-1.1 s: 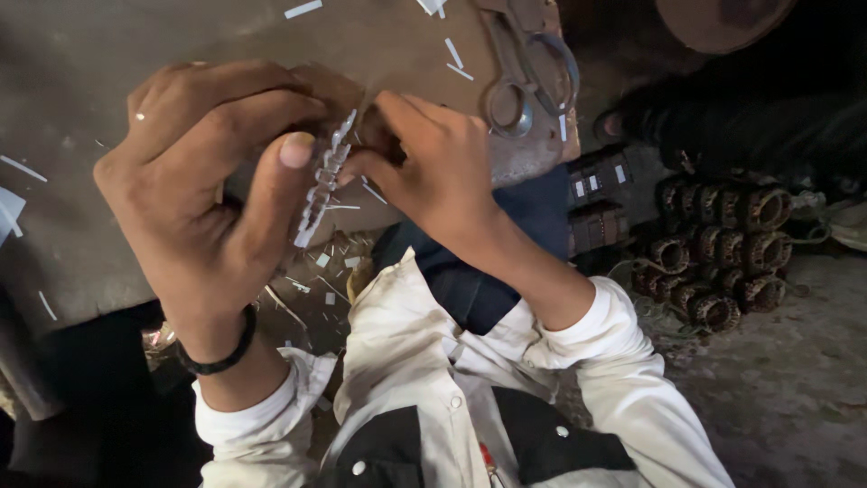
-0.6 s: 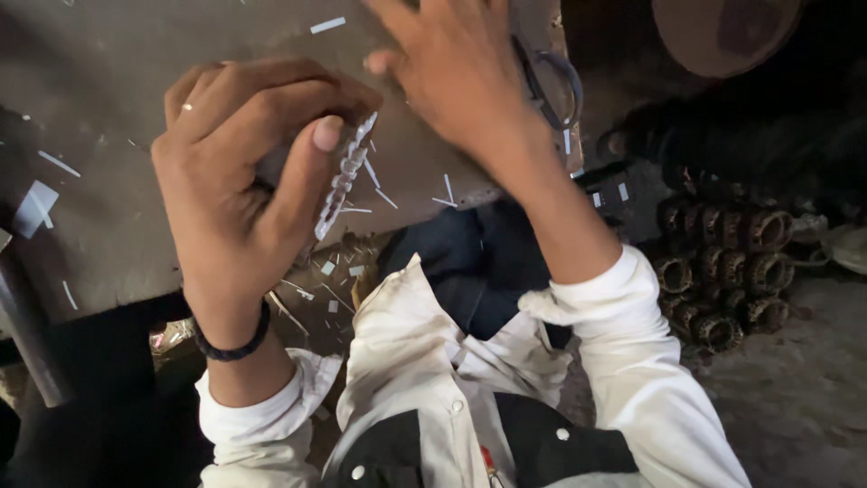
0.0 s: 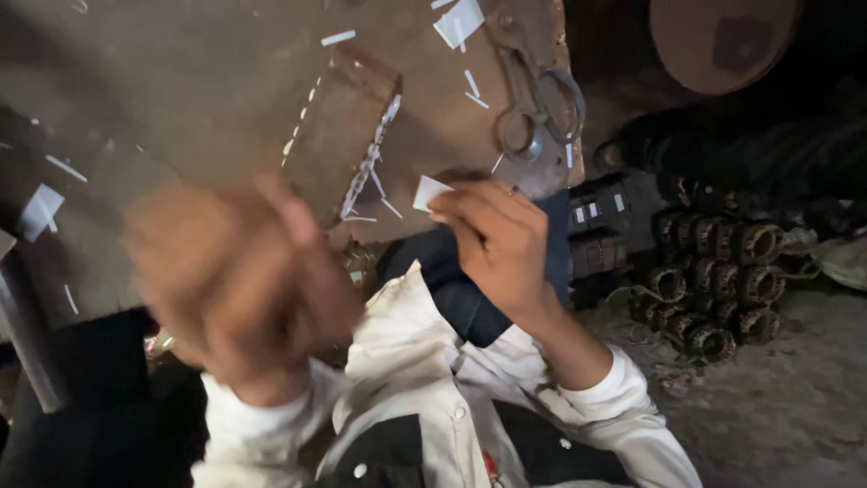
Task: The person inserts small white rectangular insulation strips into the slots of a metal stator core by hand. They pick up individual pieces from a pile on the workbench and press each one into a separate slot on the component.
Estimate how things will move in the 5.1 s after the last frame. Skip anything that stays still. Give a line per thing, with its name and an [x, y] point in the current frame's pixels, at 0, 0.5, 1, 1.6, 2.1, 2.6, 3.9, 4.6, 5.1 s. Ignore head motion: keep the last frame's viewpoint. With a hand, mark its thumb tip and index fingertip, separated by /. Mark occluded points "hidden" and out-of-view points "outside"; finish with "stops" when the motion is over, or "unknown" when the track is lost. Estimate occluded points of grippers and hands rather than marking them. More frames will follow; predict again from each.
metal stator core: [340, 138] [340, 138] [340, 138] [340, 138] [340, 138] [332, 117] [338, 132] stops
white insulation paper piece: [432, 194] [446, 241] [443, 237] [420, 271] [395, 170] [381, 140] hidden hidden hidden
white insulation paper piece: [459, 22] [459, 22] [459, 22] [459, 22] [459, 22] [459, 22] [443, 134] [453, 244] [438, 263]
left hand: [324, 201]/[313, 195] [433, 254]/[424, 242] [429, 256]/[424, 238] [412, 269]/[416, 267] [287, 239]/[216, 157] [278, 185]/[266, 96] [284, 230]/[234, 187] [434, 265]/[426, 254] [427, 272]/[428, 265]
right hand: [448, 214]/[442, 204] [461, 237]/[469, 219] [469, 224]/[467, 222] [448, 269]/[428, 252] [416, 177]/[418, 161] [396, 150]/[403, 130] [403, 225]/[423, 137] [470, 230]/[479, 226] [459, 261]/[452, 246]

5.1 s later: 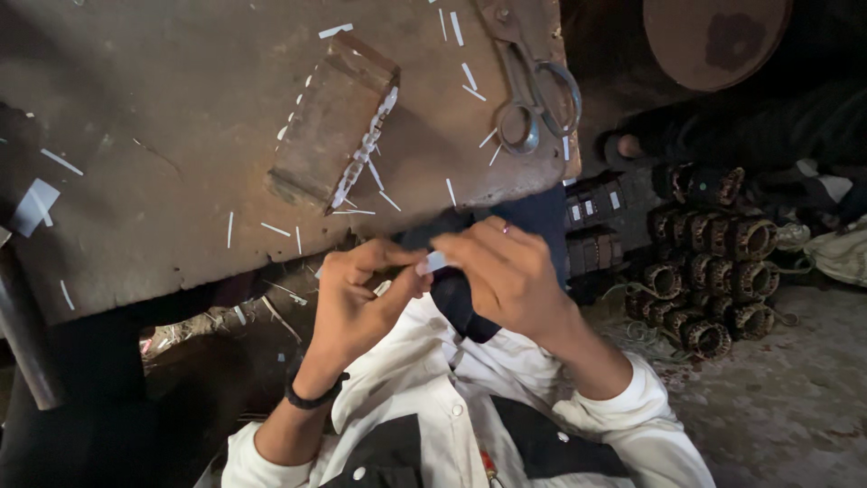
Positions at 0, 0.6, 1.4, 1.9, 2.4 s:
metal stator core: [333, 125] [333, 125] [347, 103] stops
white insulation paper piece: [433, 262] [408, 167] [402, 137] [400, 137] [389, 127]
left hand: [422, 271]/[423, 264] [257, 238]/[240, 192] [297, 152]/[294, 96] [295, 148]/[300, 90] [280, 159]/[300, 89]
right hand: [455, 260]/[447, 245] [425, 169]/[430, 155] [398, 143]/[407, 117] [402, 160]/[415, 116] [390, 114]/[441, 59]

